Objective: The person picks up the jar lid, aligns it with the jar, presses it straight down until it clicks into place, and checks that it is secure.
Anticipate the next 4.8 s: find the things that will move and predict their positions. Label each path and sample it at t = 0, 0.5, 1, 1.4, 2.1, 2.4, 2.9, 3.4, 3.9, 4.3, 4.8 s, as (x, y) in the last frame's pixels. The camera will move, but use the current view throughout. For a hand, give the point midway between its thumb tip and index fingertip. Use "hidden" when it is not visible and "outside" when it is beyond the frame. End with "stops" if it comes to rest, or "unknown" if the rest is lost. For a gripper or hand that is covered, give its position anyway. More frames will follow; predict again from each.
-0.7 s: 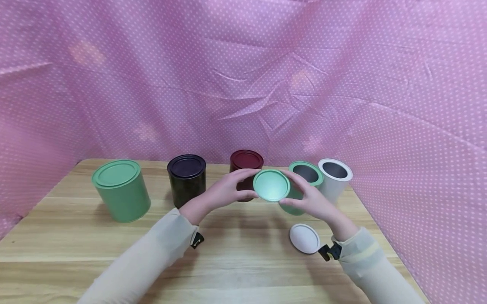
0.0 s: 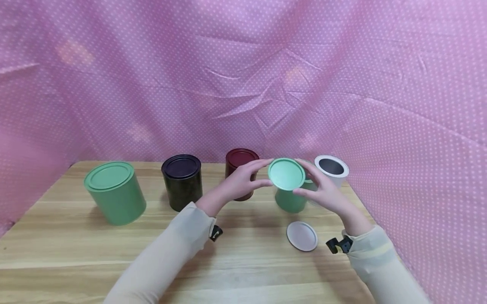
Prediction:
small green lid: (287, 174) (293, 170) (297, 168) (303, 166) (305, 171) stops
left hand: (269, 171) (276, 168) (282, 165) (287, 162) unknown
right hand: (290, 175) (297, 172) (302, 169) (307, 168) (310, 171) (310, 171) (307, 171) stops

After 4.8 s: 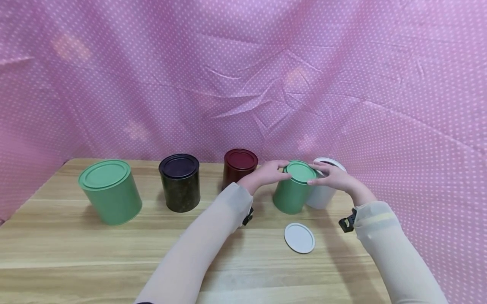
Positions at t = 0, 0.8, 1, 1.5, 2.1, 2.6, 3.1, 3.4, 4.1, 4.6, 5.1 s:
right hand: (304, 172) (305, 172) (305, 172) (304, 173) (303, 172) (303, 172) (310, 166) (316, 169) (310, 186) (310, 201) (307, 215)

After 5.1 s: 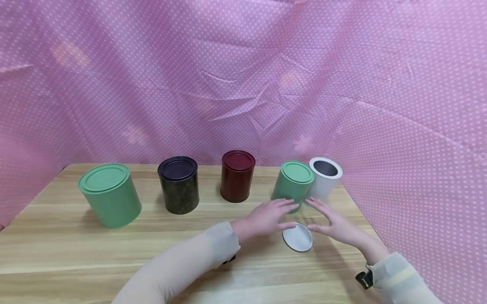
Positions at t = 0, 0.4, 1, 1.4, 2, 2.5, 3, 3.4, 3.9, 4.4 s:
white round lid: (298, 237) (298, 237) (298, 237) (295, 234) (297, 235) (298, 236) (298, 236) (297, 235) (297, 230) (299, 227)
left hand: (294, 214) (289, 220) (282, 228) (281, 231) (283, 234) (283, 235) (283, 237) (283, 236) (282, 235) (287, 228)
right hand: (304, 213) (302, 222) (300, 229) (300, 233) (300, 238) (299, 238) (300, 239) (299, 237) (299, 233) (301, 230)

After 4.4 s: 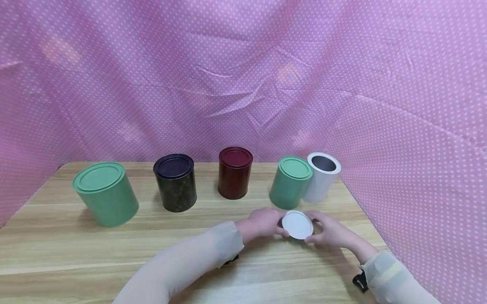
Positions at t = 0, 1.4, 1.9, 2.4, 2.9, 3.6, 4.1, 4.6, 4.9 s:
white round lid: (298, 225) (315, 199) (322, 184) (326, 170) (330, 160) (328, 156) (326, 157) (325, 159) (325, 160)
left hand: (286, 226) (302, 195) (309, 181) (309, 168) (315, 158) (315, 155) (314, 157) (313, 162) (313, 164)
right hand: (300, 227) (318, 202) (326, 187) (329, 172) (333, 161) (330, 158) (328, 158) (328, 161) (328, 162)

